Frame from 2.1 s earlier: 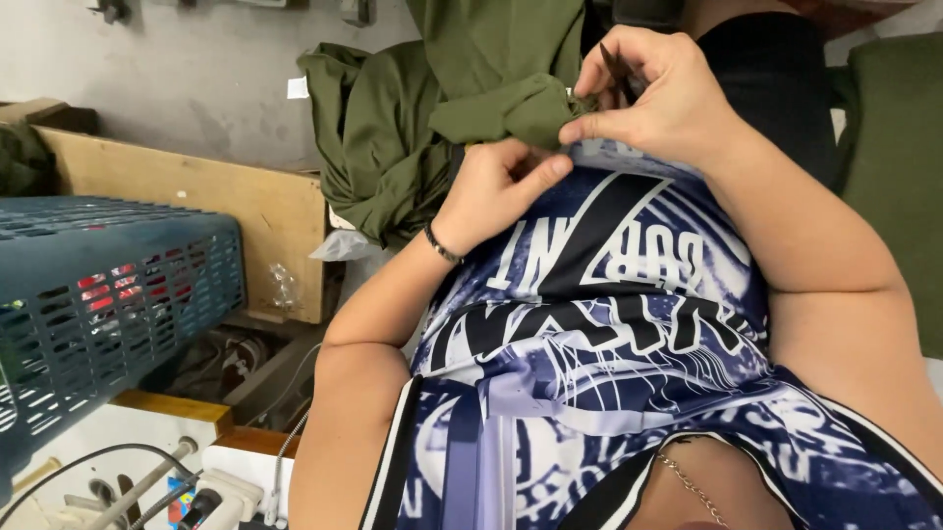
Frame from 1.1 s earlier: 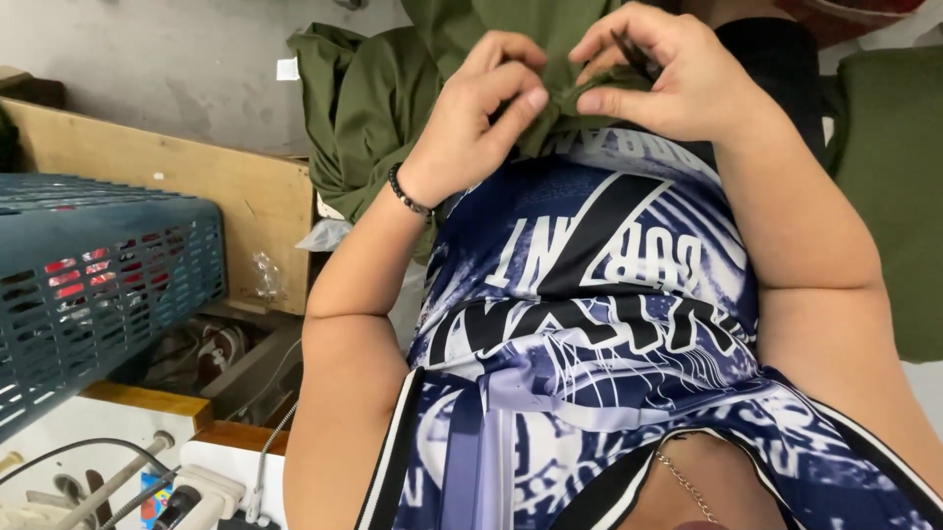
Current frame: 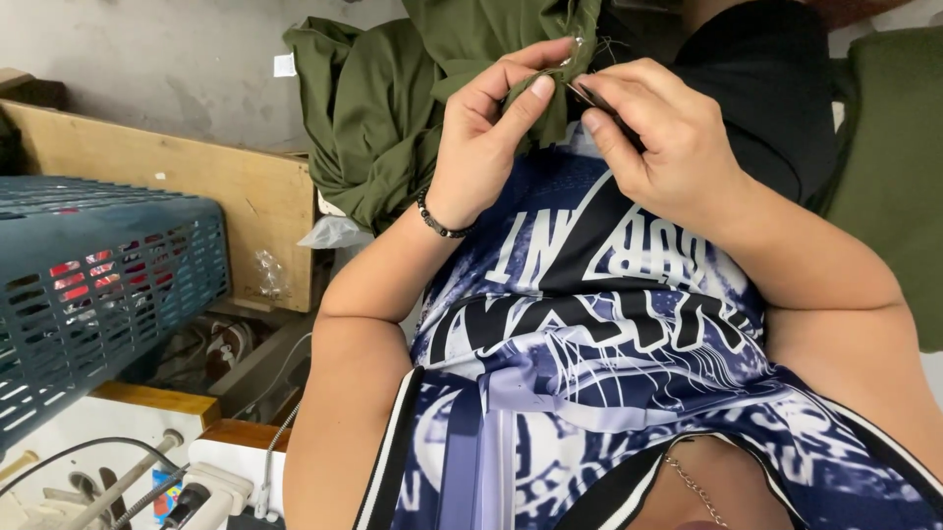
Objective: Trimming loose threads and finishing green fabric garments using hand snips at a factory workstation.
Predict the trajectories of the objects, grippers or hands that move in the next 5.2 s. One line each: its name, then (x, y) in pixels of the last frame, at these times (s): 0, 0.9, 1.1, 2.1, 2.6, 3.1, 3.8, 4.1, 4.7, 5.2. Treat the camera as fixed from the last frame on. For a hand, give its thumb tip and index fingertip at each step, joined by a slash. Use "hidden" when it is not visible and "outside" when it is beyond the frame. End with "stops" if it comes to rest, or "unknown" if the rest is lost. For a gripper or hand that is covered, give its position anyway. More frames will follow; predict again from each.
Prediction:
olive green garment: (508, 47) (506, 52) (508, 52) (531, 53) (531, 51) (521, 45) (520, 44) (523, 42) (521, 45) (529, 47)
black thread snips: (607, 113) (610, 124) (613, 124) (622, 92) (622, 85) (617, 117) (619, 118) (620, 119) (645, 81) (622, 73)
left hand: (546, 85)/(558, 95) (557, 108)/(556, 109) (559, 109)/(557, 106) (534, 87)/(539, 96) (558, 111)/(561, 98) (557, 99)/(560, 89) (564, 107)/(566, 98) (569, 114)/(568, 100) (558, 108)/(561, 96) (548, 108)/(556, 97)
right hand: (590, 110)/(582, 81) (591, 114)/(585, 96) (598, 111)/(584, 100) (575, 97)/(592, 96) (583, 95)/(591, 94) (604, 115)/(593, 80) (601, 108)/(593, 81) (607, 105)/(588, 96) (604, 105)/(588, 59) (584, 85)/(586, 87)

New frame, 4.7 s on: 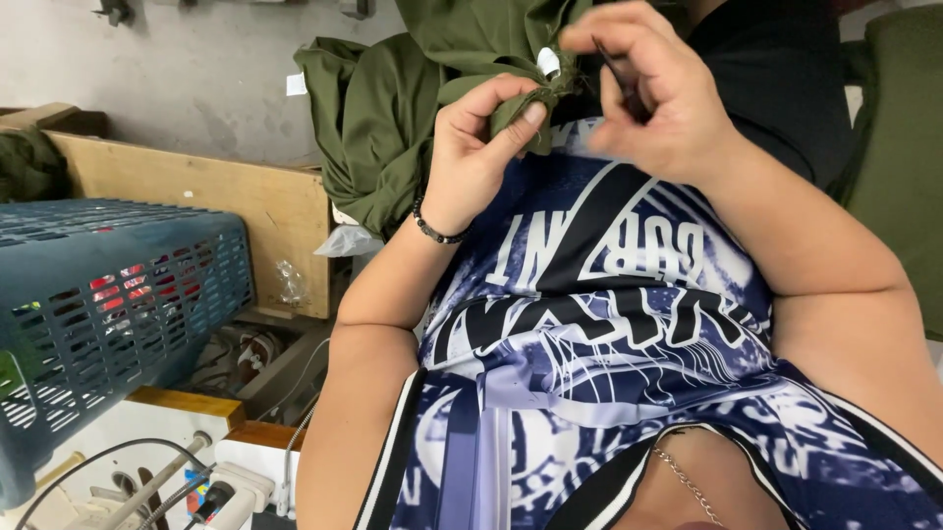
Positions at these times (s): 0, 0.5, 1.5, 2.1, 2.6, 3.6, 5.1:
black thread snips: (622, 81) (604, 73) (600, 119) (613, 109) (605, 81) (599, 128) (599, 124)
right hand: (583, 106)/(567, 63) (567, 88)/(571, 89) (579, 110)/(567, 84) (571, 125)/(570, 85) (566, 99)/(569, 101) (580, 120)/(569, 89) (584, 123)/(569, 106)

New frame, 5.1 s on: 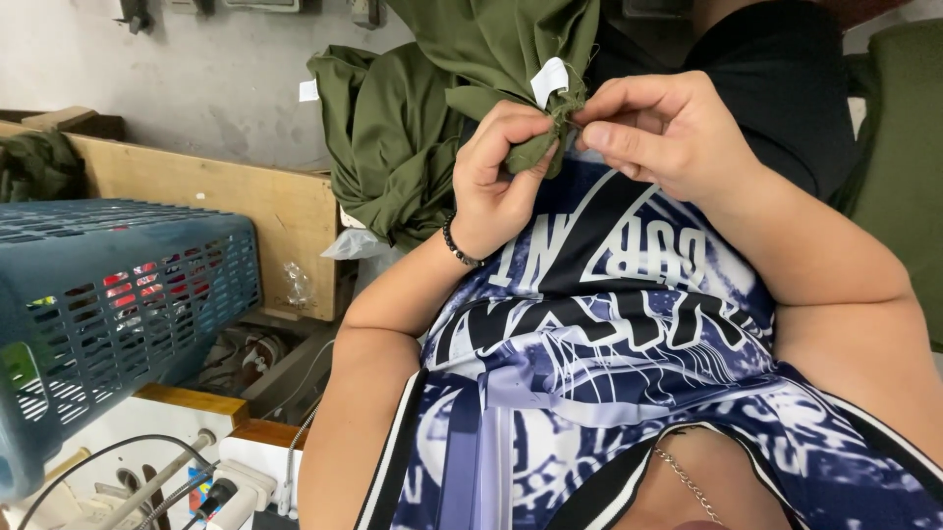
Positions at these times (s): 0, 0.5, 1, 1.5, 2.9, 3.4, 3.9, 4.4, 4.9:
black thread snips: (604, 135) (628, 121) (616, 94) (613, 93) (608, 138) stops
left hand: (547, 140)/(550, 128) (542, 133)/(547, 121) (559, 134)/(555, 116) (539, 93)/(541, 97) (547, 111)/(560, 107) (553, 118)/(561, 113) (548, 111)/(557, 114) (549, 118)/(557, 119) (552, 121)/(555, 121)
right hand: (589, 135)/(576, 118) (580, 138)/(572, 93) (575, 102)/(580, 102) (572, 89)/(584, 89) (581, 128)/(570, 98) (586, 129)/(571, 111) (588, 122)/(570, 106) (605, 128)/(577, 114) (601, 130)/(576, 114)

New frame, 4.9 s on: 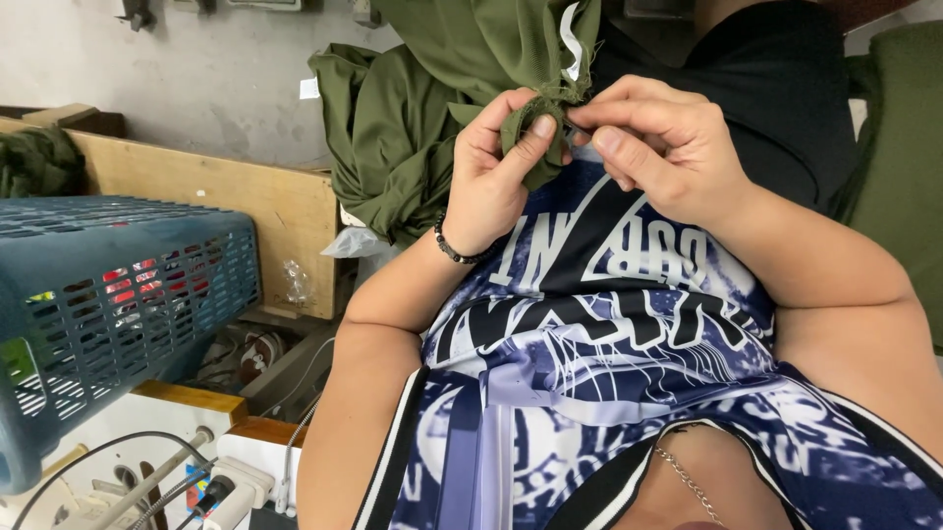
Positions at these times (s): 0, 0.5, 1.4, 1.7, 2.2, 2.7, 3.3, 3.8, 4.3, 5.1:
olive green garment: (501, 62) (504, 56) (503, 54) (502, 55) (499, 53) (502, 55) (503, 65) (511, 52) (496, 37) (494, 42)
black thread snips: (604, 138) (607, 136) (612, 135) (606, 129) (610, 134) (604, 137) (610, 136) (625, 89) (633, 51) (613, 114)
left hand: (552, 123)/(555, 123) (558, 121)/(558, 126) (562, 118)/(564, 122) (561, 115)/(562, 120) (559, 120)/(564, 114) (560, 121)/(560, 120) (568, 122)/(562, 116) (524, 110)/(533, 97) (559, 92)/(566, 86) (550, 84)/(566, 83)
right hand: (600, 132)/(576, 116) (585, 132)/(578, 119) (605, 111)/(591, 130) (589, 125)/(583, 114) (613, 126)/(591, 104) (606, 133)/(585, 111) (588, 119)/(594, 134) (580, 103)/(590, 95) (600, 55)/(594, 38) (594, 114)/(576, 85)

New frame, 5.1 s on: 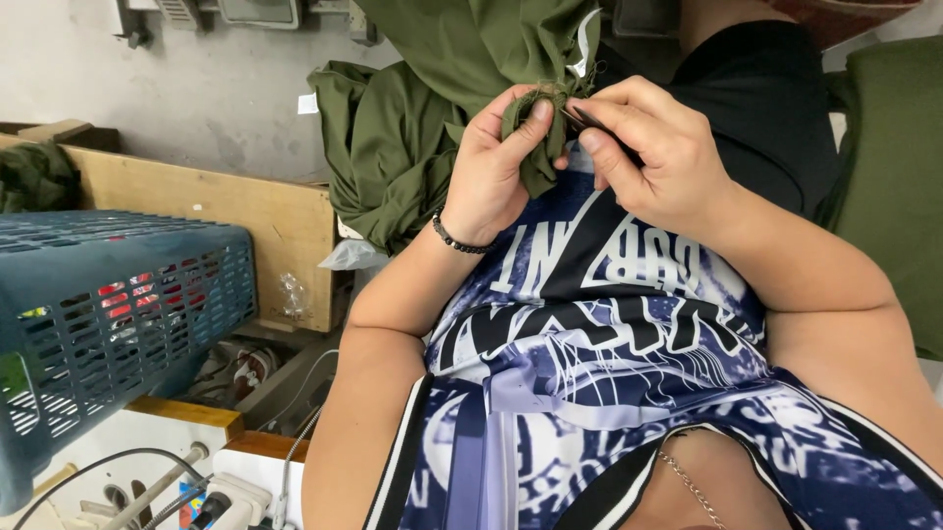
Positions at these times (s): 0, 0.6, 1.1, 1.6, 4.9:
black thread snips: (607, 134) (605, 133) (608, 121) hidden outside
left hand: (547, 105)/(561, 105) (558, 116)/(564, 109) (561, 119)/(566, 113) (400, 117)/(412, 114) unknown

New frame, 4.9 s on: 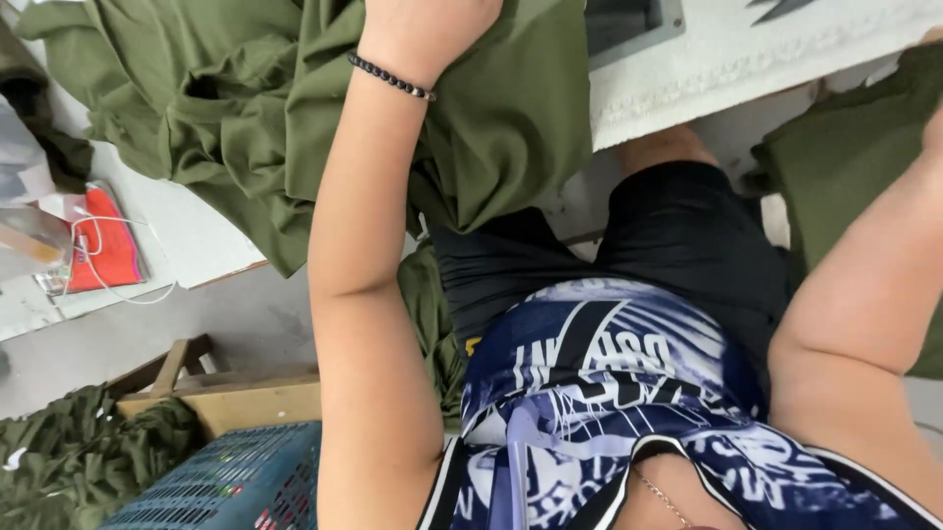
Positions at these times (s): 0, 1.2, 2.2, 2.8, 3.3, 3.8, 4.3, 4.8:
olive green garment: hidden (401, 176) (454, 177) (492, 151) (442, 135) (462, 129) stops
right hand: (896, 57)/(911, 27) (430, 175)/(447, 129) (696, 83)/(650, 107) (829, 69)/(832, 69) (557, 52)/(544, 54) (547, 77)/(552, 101) (548, 71)/(585, 51) (559, 105)/(596, 88)

